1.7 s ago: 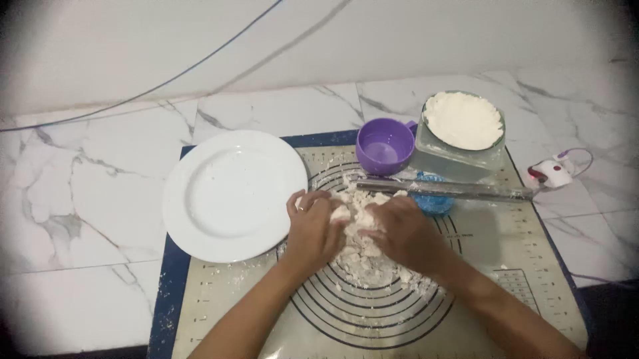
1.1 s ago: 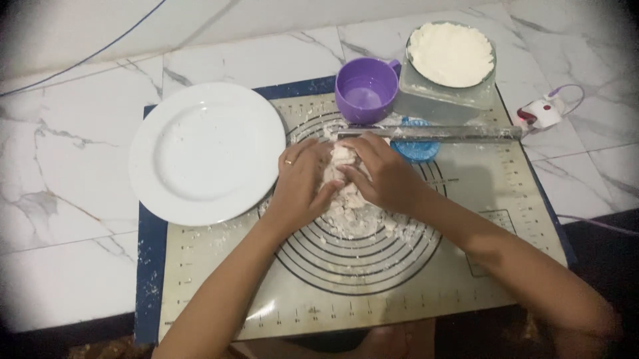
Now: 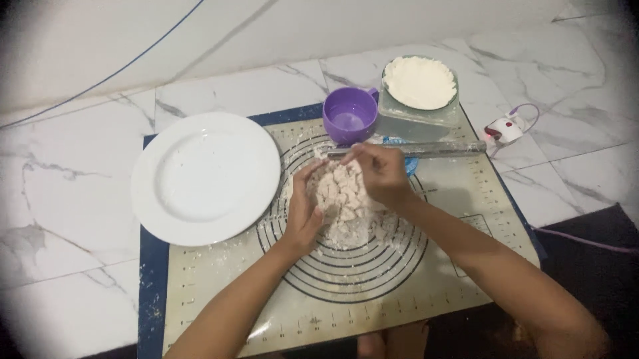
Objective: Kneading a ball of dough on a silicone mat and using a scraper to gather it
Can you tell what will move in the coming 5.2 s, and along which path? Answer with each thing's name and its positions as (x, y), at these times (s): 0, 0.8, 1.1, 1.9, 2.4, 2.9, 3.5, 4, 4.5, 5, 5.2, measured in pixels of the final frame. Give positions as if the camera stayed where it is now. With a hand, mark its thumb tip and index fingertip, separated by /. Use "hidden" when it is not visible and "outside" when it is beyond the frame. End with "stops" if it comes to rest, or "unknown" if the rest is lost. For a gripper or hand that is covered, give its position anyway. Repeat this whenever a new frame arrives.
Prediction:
crumbly white dough: (342, 194) (342, 185) (348, 178) (353, 186) (351, 186) (349, 186) (348, 188) (343, 194) (340, 195) (329, 191) (328, 192)
stainless steel rolling pin: (407, 151) (407, 151) (407, 151) (407, 151) (408, 152) (427, 157) (440, 176) (444, 184) stops
left hand: (322, 209)/(320, 163) (314, 187)/(292, 156) (312, 184)/(287, 155) (331, 187)/(334, 168) (315, 176)/(326, 159) (310, 173)/(325, 168) (305, 172)/(323, 168) (311, 175)/(321, 178) (310, 177)/(324, 166) (302, 176)/(309, 150) (302, 180)/(308, 153)
right hand: (356, 150)/(345, 167) (371, 140)/(363, 176) (396, 125)/(377, 162) (375, 117)/(372, 123) (385, 164)/(387, 149) (415, 165)/(416, 153) (421, 164)/(430, 160) (339, 168)/(333, 154) (330, 181)/(322, 157) (323, 242)/(319, 157) (319, 225)/(320, 167)

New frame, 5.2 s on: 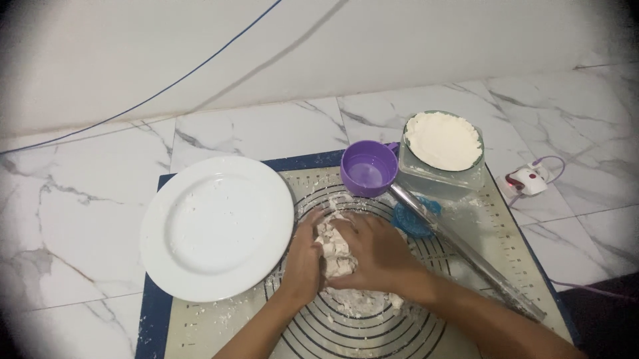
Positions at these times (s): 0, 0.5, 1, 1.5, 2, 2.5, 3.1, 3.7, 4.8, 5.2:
left hand: (314, 247)/(322, 210) (321, 227)/(321, 208) (316, 228)/(327, 210) (315, 230)/(327, 219) (303, 232)/(307, 212) (325, 229)/(310, 198) (323, 241)/(312, 206) (309, 243)/(306, 200) (297, 236)/(298, 196) (298, 235)/(300, 198)
right hand: (329, 286)/(333, 222) (326, 269)/(334, 230) (324, 253)/(340, 231) (335, 236)/(343, 218) (326, 273)/(319, 212) (314, 287)/(301, 231) (316, 296)/(322, 236) (302, 274)/(314, 204) (315, 283)/(311, 240) (311, 280)/(312, 233)

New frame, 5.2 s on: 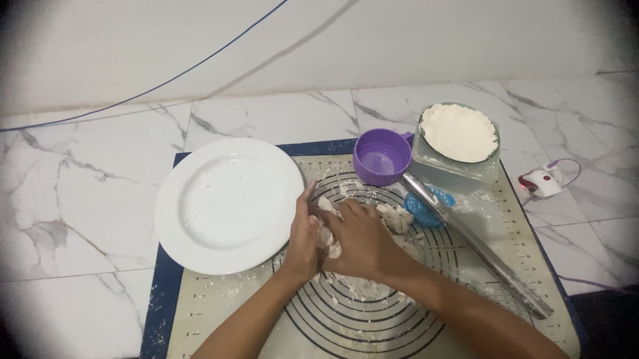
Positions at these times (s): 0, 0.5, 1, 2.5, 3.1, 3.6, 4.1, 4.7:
crumbly white dough: (341, 237) (341, 236) (339, 237) (344, 237) (355, 235) (354, 240) stops
left hand: (311, 212)/(314, 179) (306, 207)/(313, 180) (305, 206)/(312, 179) (321, 232)/(304, 181) (335, 217)/(322, 190) (328, 213)/(323, 191) (336, 224)/(332, 204) (329, 230)/(333, 205)
right hand: (320, 262)/(322, 217) (319, 255)/(325, 220) (323, 252)/(325, 225) (321, 250)/(326, 208) (344, 247)/(342, 214) (344, 237)/(336, 221) (344, 272)/(343, 246) (331, 283)/(339, 247)

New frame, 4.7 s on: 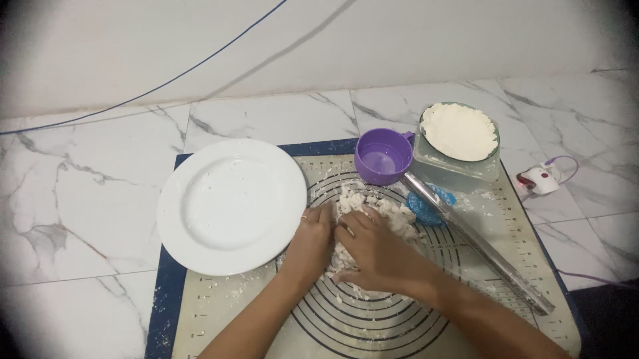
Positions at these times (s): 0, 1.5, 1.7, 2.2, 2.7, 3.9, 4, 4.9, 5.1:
crumbly white dough: (359, 239) (357, 239) (360, 243) (363, 242) (368, 242) (370, 234) (364, 224) (356, 228) (359, 224)
left hand: (331, 230)/(334, 204) (324, 206)/(322, 191) (311, 200)/(325, 188) (317, 208)/(335, 205) (341, 224)/(338, 254) (356, 232)/(356, 226) (352, 227)/(354, 212) (373, 251)/(340, 209) (368, 245)/(346, 212)
right hand: (333, 282)/(341, 246) (348, 239)/(348, 238) (344, 252)/(340, 254) (356, 219)/(363, 242) (386, 201)/(374, 229) (385, 193)/(384, 218) (367, 203)/(362, 199) (362, 241)/(355, 199) (363, 239)/(353, 191)

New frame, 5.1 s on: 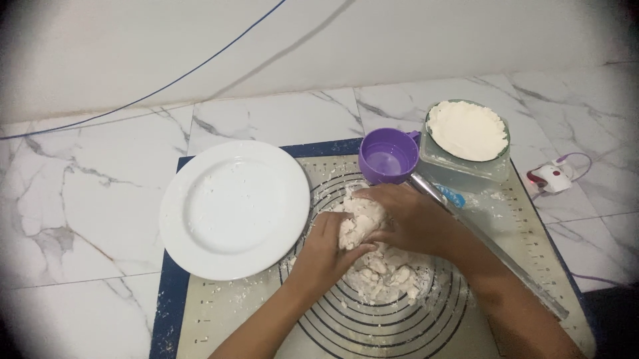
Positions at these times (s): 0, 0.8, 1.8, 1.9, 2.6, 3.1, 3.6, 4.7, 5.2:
crumbly white dough: (363, 227) (357, 234) (364, 240) (366, 238) (361, 237) (366, 240) (364, 243) (370, 240) (367, 246)
left hand: (373, 249)/(350, 215) (353, 228)/(337, 233) (357, 238)/(343, 242) (358, 241)/(350, 240) (369, 252)/(351, 219) (353, 236)/(362, 231) (343, 226)/(350, 228) (349, 225)/(343, 201) (340, 218)/(346, 199)
right hand: (368, 242)/(358, 194) (354, 255)/(369, 227) (368, 236)/(385, 239) (359, 245)/(374, 227) (367, 246)/(369, 213) (366, 233)/(360, 196) (366, 230)/(367, 214) (370, 225)/(367, 193) (365, 214)/(373, 207)

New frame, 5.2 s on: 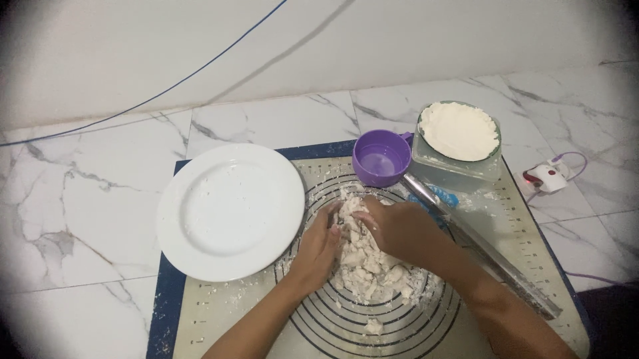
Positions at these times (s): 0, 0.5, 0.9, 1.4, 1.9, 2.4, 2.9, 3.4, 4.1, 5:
left hand: (335, 220)/(342, 201) (337, 232)/(339, 199) (348, 235)/(347, 201) (357, 241)/(353, 209) (354, 238)/(355, 214) (343, 231)/(350, 215) (346, 229)/(347, 215) (346, 229)/(345, 213) (346, 228)/(347, 214) (343, 228)/(342, 208)
right hand: (361, 216)/(369, 209) (356, 226)/(358, 211) (366, 239)/(348, 215) (397, 263)/(381, 197) (390, 240)/(378, 202) (386, 248)/(383, 206) (383, 223)/(379, 213) (376, 192)/(370, 186) (385, 186)/(370, 193) (362, 211)/(355, 189)

